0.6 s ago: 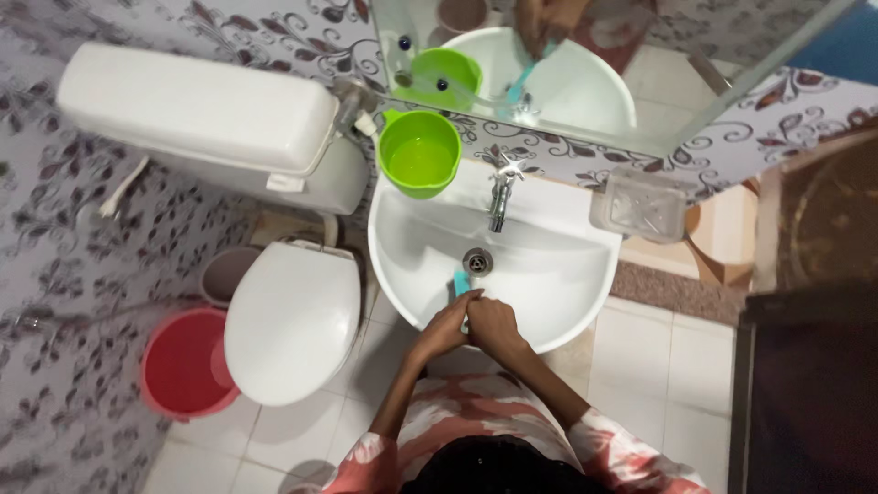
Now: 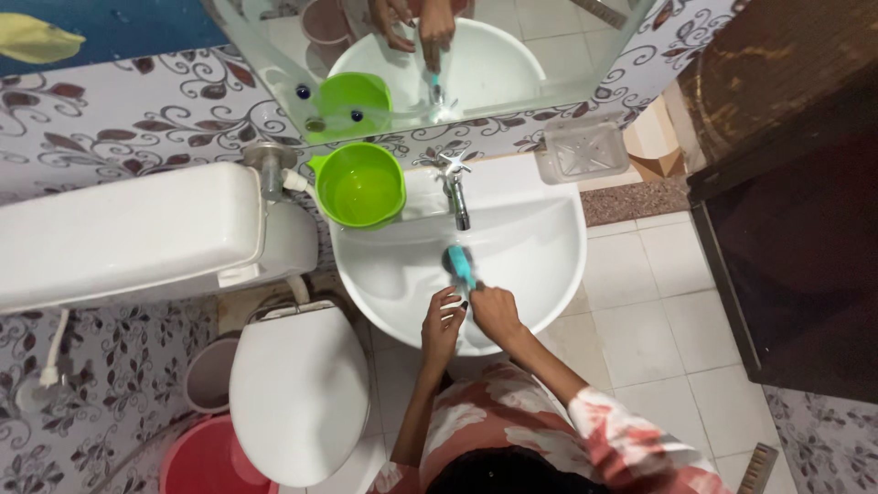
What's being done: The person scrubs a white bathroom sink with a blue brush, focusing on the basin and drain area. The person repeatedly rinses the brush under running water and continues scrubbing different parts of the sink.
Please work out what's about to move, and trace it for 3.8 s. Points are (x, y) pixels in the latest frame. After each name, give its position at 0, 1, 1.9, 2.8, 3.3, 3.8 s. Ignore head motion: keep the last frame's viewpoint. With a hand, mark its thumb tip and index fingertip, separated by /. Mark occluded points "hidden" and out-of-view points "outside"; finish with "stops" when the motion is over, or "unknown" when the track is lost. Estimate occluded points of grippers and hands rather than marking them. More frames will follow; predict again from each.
blue scrub brush: (466, 276) (491, 304) (479, 292) (475, 284) (469, 267) (469, 272)
left hand: (460, 309)/(452, 289) (474, 325)/(469, 312) (456, 304)/(456, 293) (450, 312)/(441, 290) (461, 313)/(456, 296) (458, 313)/(456, 296)
right hand: (479, 302)/(479, 306) (513, 328)/(510, 328) (496, 321)/(495, 322) (481, 315)/(481, 319) (485, 290)/(484, 293) (488, 291)/(485, 290)

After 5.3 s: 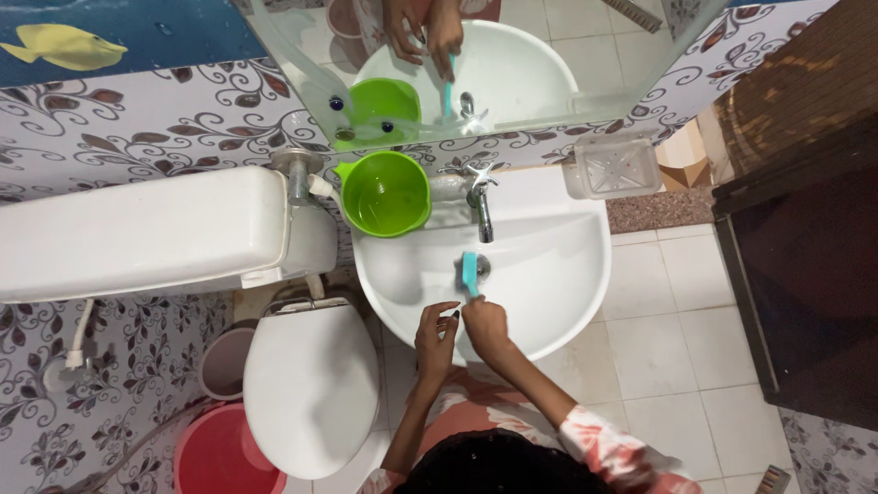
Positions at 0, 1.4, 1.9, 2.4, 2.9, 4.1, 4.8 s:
blue scrub brush: (471, 281) (494, 296) (476, 312) (451, 318) (421, 292) (472, 319) (460, 313)
left hand: (452, 319)/(454, 305) (457, 316)/(461, 303) (444, 317)/(446, 304) (434, 313)/(435, 299) (422, 317)/(424, 305) (477, 337)/(457, 296) (467, 328)/(459, 308)
right hand: (480, 315)/(477, 312) (494, 330)/(492, 335) (496, 338)/(492, 338) (472, 353)/(475, 337) (440, 328)/(437, 303) (481, 337)/(487, 330) (488, 322)/(490, 320)

